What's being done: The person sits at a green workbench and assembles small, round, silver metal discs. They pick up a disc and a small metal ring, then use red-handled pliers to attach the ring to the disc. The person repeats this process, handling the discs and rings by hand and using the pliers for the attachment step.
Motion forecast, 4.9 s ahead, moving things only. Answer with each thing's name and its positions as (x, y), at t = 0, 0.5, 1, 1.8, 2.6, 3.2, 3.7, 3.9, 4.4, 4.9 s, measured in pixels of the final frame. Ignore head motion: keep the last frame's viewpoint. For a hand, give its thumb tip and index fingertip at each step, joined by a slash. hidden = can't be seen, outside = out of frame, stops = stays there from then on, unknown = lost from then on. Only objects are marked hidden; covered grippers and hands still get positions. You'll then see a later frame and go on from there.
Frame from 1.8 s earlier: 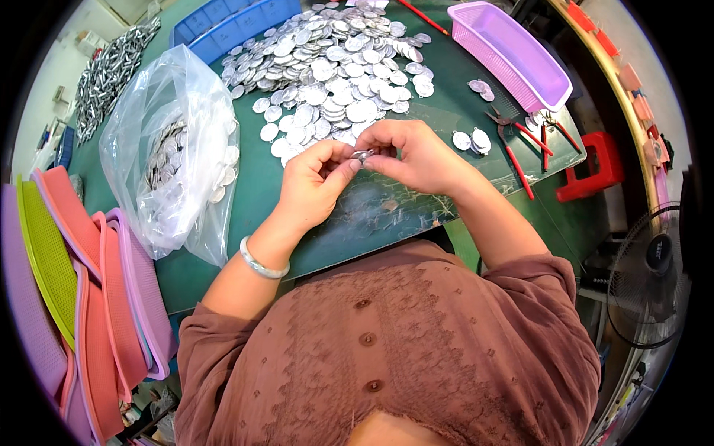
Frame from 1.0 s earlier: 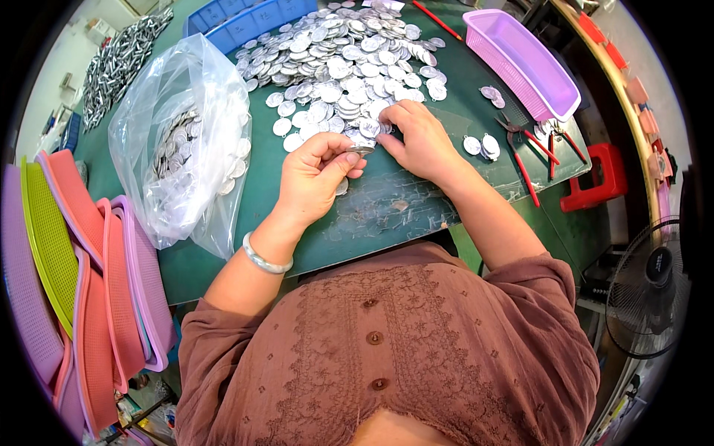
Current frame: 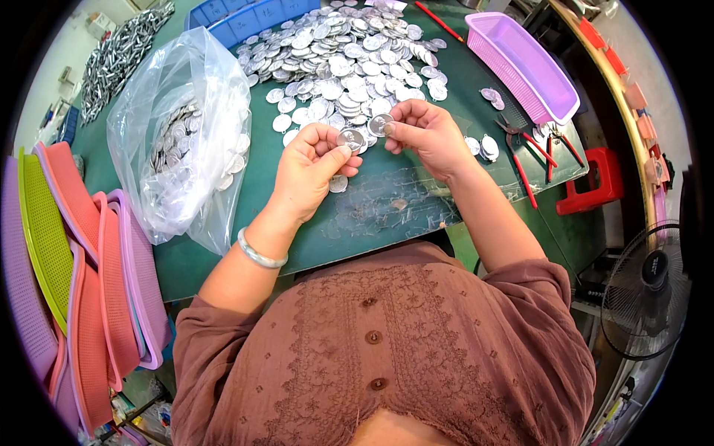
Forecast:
round silver metal disc: (350, 139) (348, 139) (352, 140) (339, 147) (336, 155) hidden hidden hidden hidden hidden
round silver metal disc: (380, 125) (374, 137) (377, 135) (362, 147) (361, 153) hidden hidden hidden hidden hidden
round silver metal disc: hidden hidden hidden hidden hidden (380, 127) (367, 137) (363, 141) stops
left hand: (345, 147)/(344, 141) (343, 146)/(343, 136) (330, 137)/(350, 132) (354, 152)/(355, 143) (355, 159)/(353, 146) (335, 141)/(338, 140) (360, 154)/(362, 139) (359, 154)/(363, 150) (358, 155)/(361, 152) (351, 149)/(352, 148)
right hand: (389, 127)/(390, 122) (389, 129)/(385, 129) (392, 130)/(389, 132) (375, 157)/(376, 147) (376, 162)/(376, 152) (384, 134)/(391, 122) (371, 152)/(381, 147) (369, 159)/(373, 152) (368, 162)/(371, 157) (379, 158)/(383, 150)

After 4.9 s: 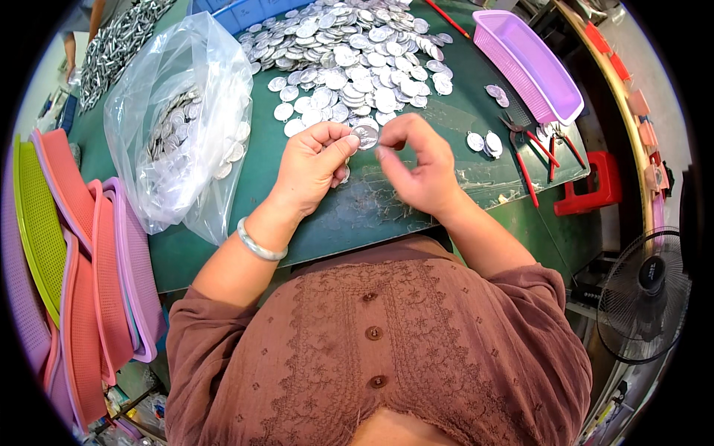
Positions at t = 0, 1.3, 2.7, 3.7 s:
left hand: (355, 139)/(355, 139) (349, 139)/(356, 144) (349, 137)/(356, 139) (353, 139)/(366, 127)

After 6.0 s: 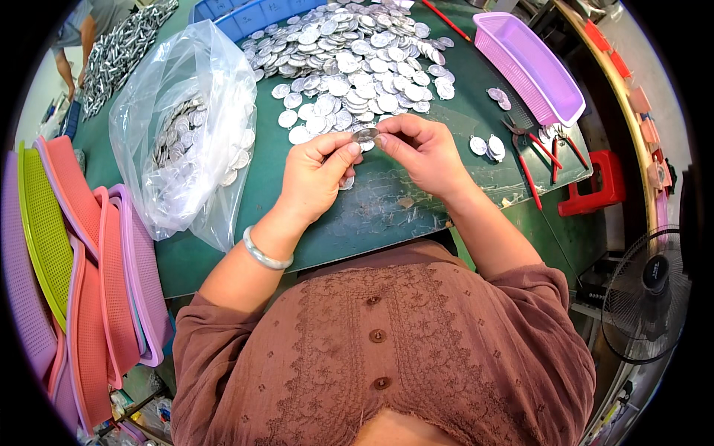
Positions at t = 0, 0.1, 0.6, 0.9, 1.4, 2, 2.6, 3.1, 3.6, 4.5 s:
round silver metal disc: hidden hidden hidden hidden hidden hidden (368, 118) (356, 129) (359, 130) (365, 133)
left hand: (356, 147)/(361, 143) (355, 147)/(361, 142) (356, 145)/(363, 132) (358, 151)/(371, 130) (340, 134)/(354, 148) (350, 161)/(364, 143) (351, 142)/(354, 146) (348, 139)/(353, 133) (351, 143)/(357, 140) (343, 137)/(364, 143)
right hand: (380, 141)/(377, 134) (381, 141)/(377, 133) (379, 148)/(376, 138) (374, 152)/(370, 143) (399, 114)/(399, 95) (392, 112)/(391, 101) (375, 124)/(368, 124) (375, 138)/(371, 132) (378, 139)/(373, 133) (381, 139)/(375, 133)

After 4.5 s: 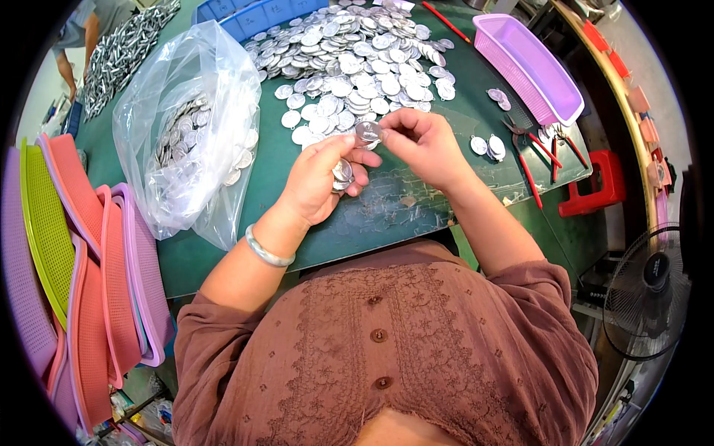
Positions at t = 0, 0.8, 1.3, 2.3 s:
left hand: (346, 136)/(367, 143) (339, 135)/(347, 133) (352, 138)/(358, 138) (354, 143)/(355, 144)

